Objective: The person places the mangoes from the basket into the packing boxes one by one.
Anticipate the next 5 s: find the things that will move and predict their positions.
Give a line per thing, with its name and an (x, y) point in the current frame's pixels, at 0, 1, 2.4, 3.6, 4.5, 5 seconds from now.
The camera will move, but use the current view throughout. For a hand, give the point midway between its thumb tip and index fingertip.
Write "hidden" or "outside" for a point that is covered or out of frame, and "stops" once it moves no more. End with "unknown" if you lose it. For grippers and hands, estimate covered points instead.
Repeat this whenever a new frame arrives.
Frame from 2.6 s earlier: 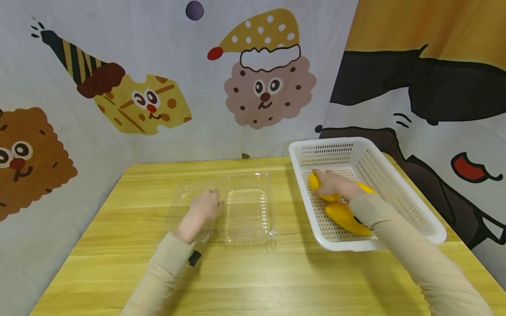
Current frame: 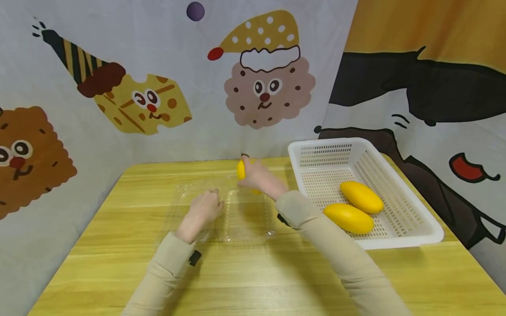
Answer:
yellow mango: (247, 173) (238, 197) stops
right hand: (243, 169) (233, 190) (255, 161) (339, 183) (348, 193) (345, 192)

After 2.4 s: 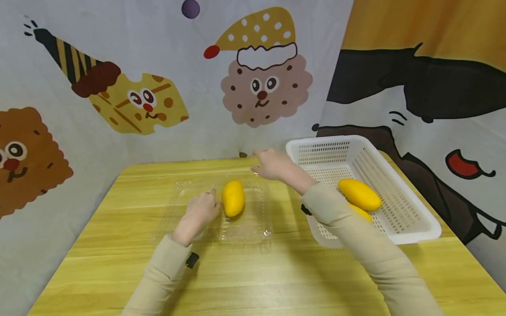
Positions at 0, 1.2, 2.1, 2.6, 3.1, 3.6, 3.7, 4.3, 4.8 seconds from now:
yellow mango: (360, 194) (360, 194) (357, 195) (355, 196) (351, 191) (346, 179) (345, 176) (330, 166) (310, 165)
right hand: (252, 160) (337, 181) (346, 191) (343, 190) (338, 187) (333, 170) (332, 167) (319, 156) (299, 153)

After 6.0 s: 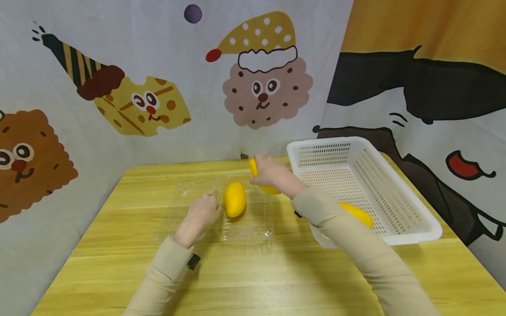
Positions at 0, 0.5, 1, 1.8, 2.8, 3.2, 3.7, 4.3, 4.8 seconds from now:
yellow mango: (265, 177) (260, 186) (254, 195) (255, 204) stops
right hand: (255, 168) (250, 176) (246, 182) (250, 177) (297, 174) (316, 196) (336, 215) stops

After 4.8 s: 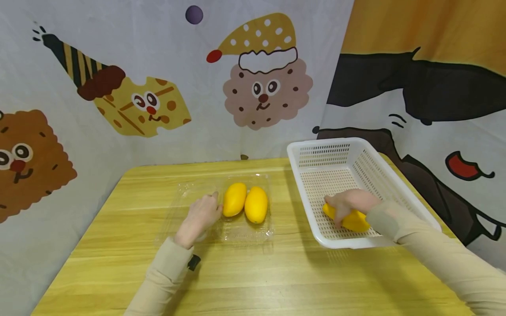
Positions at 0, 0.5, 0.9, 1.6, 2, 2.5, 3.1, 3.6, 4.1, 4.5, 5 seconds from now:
yellow mango: (346, 217) (343, 215) (338, 205) (319, 183) (293, 183) (262, 201) (243, 214) (244, 223) (239, 228) stops
left hand: (221, 199) (221, 199) (221, 199) (221, 199) (220, 200) (221, 199) (220, 199) (220, 199) (221, 199) (200, 194) (174, 212)
right hand: (333, 214) (330, 211) (323, 201) (305, 182) (279, 180) (252, 199) (232, 215) (230, 224) (243, 203) (266, 189) (266, 190)

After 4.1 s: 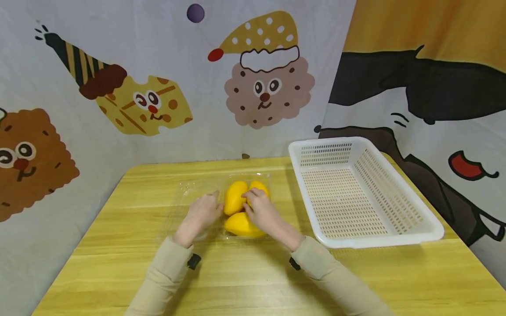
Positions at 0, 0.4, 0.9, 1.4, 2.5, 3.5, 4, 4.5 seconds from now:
clear plastic clamshell box: (221, 208) (221, 208) (221, 208) (220, 207) (240, 204) (237, 209) stops
left hand: (222, 198) (201, 193) (176, 210) (164, 200) (225, 179) (234, 195) (232, 196) (229, 194)
right hand: (244, 202) (267, 188) (268, 190) (268, 190) (267, 185) (261, 188) (254, 182) (253, 180)

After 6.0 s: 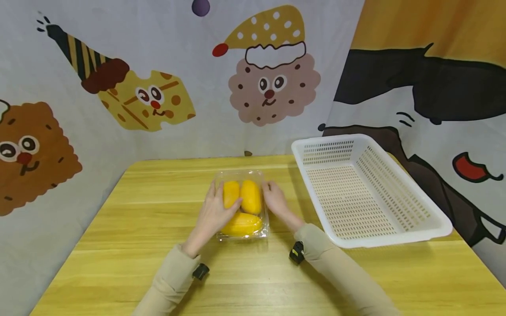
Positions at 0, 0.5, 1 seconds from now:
right hand: (264, 184) (267, 212) (266, 235)

